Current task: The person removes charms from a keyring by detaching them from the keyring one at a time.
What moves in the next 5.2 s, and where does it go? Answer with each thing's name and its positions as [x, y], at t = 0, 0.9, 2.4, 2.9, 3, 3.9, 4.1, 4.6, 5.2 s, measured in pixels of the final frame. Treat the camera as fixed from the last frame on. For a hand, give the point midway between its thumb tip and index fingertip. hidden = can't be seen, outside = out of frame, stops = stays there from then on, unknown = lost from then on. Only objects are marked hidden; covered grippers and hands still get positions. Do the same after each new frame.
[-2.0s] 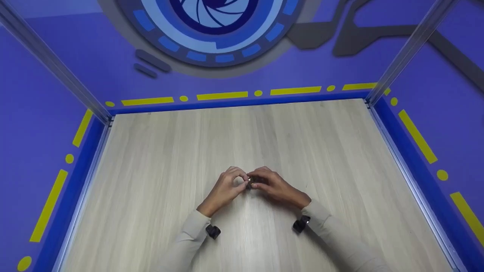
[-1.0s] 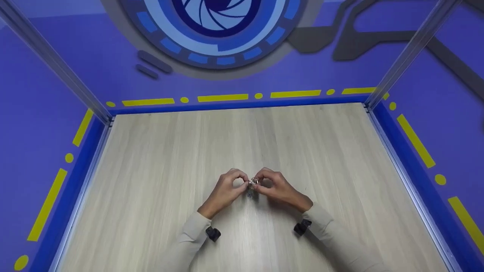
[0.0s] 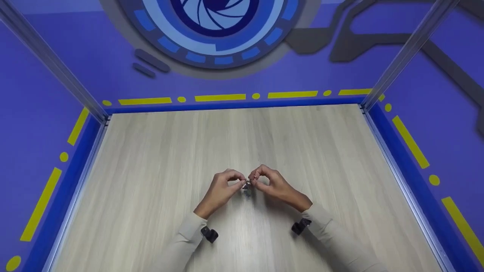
keyring with key and charms: [247, 186] [246, 182] [247, 181] [248, 179] [248, 179] [251, 177] stops
right hand: [257, 184] [254, 179] [257, 179] [257, 178] [258, 177] [259, 176] [260, 177] stops

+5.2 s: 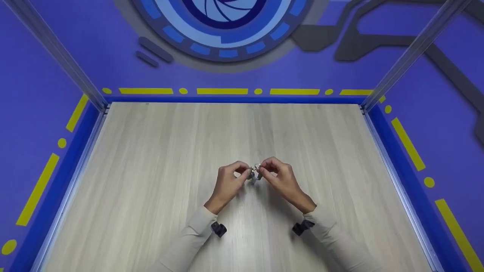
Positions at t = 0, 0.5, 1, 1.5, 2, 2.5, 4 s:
keyring with key and charms: [254, 173] [253, 174] [252, 175] [252, 177] [251, 180] stops
right hand: [263, 171] [260, 171] [261, 172] [261, 173] [260, 175] [261, 177] [260, 181]

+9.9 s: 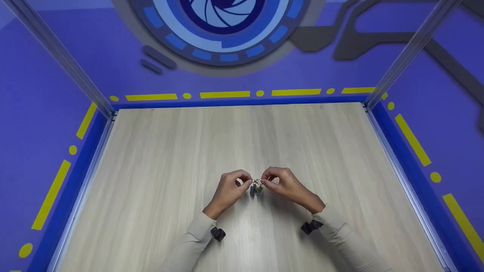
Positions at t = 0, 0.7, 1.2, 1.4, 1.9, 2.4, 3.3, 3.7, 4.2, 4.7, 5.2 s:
green and blue charm with ring: [259, 189] [257, 189] [266, 192] [270, 188] [268, 180] [267, 178] [264, 172] stops
right hand: [264, 184] [263, 184] [272, 186] [276, 183] [272, 173] [267, 170] [263, 175] [260, 183] [258, 186] [263, 182] [262, 183]

